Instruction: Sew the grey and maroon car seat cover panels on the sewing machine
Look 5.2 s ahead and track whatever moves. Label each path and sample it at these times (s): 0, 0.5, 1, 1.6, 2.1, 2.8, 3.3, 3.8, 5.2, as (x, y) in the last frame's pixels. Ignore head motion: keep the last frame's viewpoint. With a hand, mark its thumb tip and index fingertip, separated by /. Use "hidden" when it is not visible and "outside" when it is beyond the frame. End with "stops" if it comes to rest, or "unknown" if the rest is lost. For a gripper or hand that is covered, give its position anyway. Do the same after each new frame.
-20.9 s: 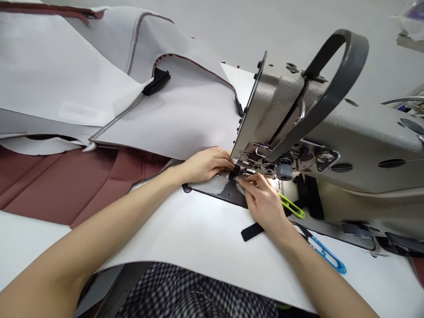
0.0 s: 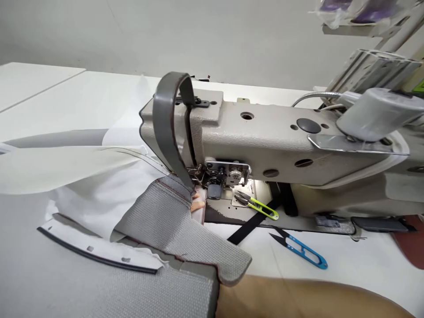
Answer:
grey and maroon car seat cover: hidden (88, 237) outside (47, 245) (66, 207) (84, 198) (72, 182) (35, 191) (19, 212)

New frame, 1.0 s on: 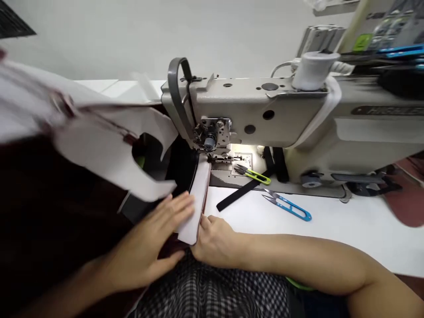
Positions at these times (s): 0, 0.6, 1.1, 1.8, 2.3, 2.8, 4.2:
grey and maroon car seat cover: (86, 177) (110, 174) (117, 157) (127, 152) (119, 142) (101, 144) (94, 157)
left hand: (183, 236)/(199, 211) (178, 217)/(195, 208) (185, 194)/(202, 188) (190, 182)/(204, 178) (193, 176)/(204, 179) (198, 169)/(206, 169) (191, 175)/(203, 177)
right hand: (195, 236)/(195, 235) (186, 238)/(189, 228) (196, 213)/(197, 207) (197, 208)/(193, 203) (198, 203)/(194, 195) (187, 200)/(182, 188) (217, 178)/(202, 178)

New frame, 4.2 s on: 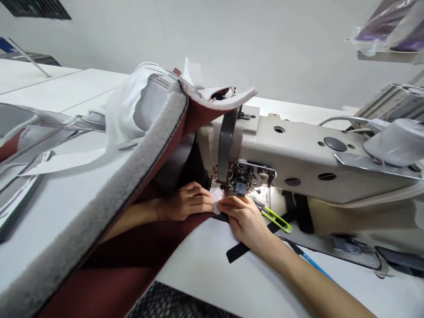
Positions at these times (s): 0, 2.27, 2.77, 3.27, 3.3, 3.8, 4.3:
grey and maroon car seat cover: (99, 177) (108, 178) (50, 206) outside hidden hidden outside
right hand: (232, 214)/(215, 210) (231, 212)/(219, 209) (232, 214)/(221, 215) (204, 243)/(203, 251) (196, 254)/(197, 264) (122, 225)/(99, 204) outside/(87, 306)

